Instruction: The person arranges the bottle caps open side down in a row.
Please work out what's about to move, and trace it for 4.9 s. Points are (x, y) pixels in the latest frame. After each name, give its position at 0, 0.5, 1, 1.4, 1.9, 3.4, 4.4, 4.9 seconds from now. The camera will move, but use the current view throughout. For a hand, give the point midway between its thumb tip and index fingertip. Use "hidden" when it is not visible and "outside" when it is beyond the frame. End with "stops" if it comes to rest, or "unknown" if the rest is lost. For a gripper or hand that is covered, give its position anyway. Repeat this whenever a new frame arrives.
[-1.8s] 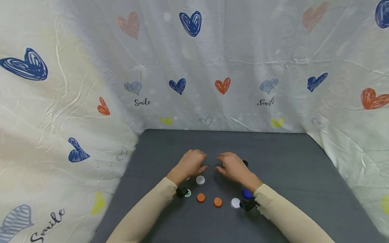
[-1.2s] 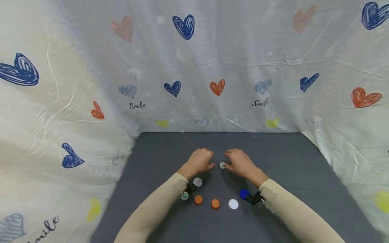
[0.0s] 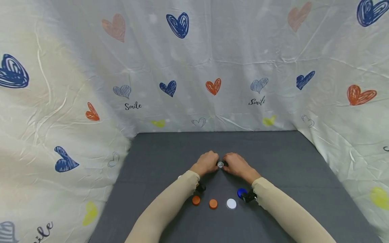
small white bottle cap: (221, 164) (220, 163) (218, 160) (216, 158) (213, 157) (211, 166) stops
left hand: (216, 166) (218, 165) (215, 160) (213, 159) (210, 158) (207, 168) stops
right hand: (222, 167) (221, 166) (219, 161) (216, 159) (212, 158) (210, 168) stops

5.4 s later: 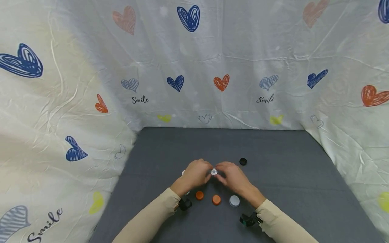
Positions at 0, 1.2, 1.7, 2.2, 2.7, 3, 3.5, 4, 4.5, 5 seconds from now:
black bottle cap: (243, 161) (243, 161) (243, 161) (243, 161) (243, 161) (243, 161) (246, 161) (245, 159) (241, 158) (236, 158)
left hand: (211, 173) (208, 178) (217, 158) (232, 155) (240, 158) (239, 161) (240, 163) (239, 161) (237, 160) (233, 158)
right hand: (213, 173) (214, 178) (227, 161) (241, 158) (248, 161) (246, 162) (245, 163) (244, 161) (241, 160) (236, 159)

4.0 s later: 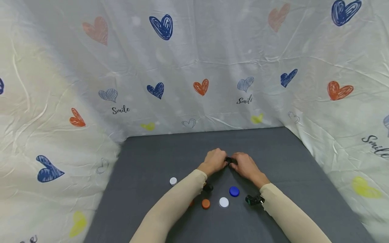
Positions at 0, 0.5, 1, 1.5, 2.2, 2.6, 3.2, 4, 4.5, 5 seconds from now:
black bottle cap: (229, 160) (225, 159) (220, 159) (213, 161) (204, 167) (205, 167) (203, 165) (207, 167) (215, 169) (216, 176)
left hand: (224, 162) (222, 161) (218, 160) (210, 163) (202, 168) (201, 167) (200, 168) (203, 168) (213, 170) (214, 178)
right hand: (229, 162) (225, 161) (220, 161) (213, 162) (205, 168) (205, 168) (207, 166) (208, 168) (215, 170) (216, 178)

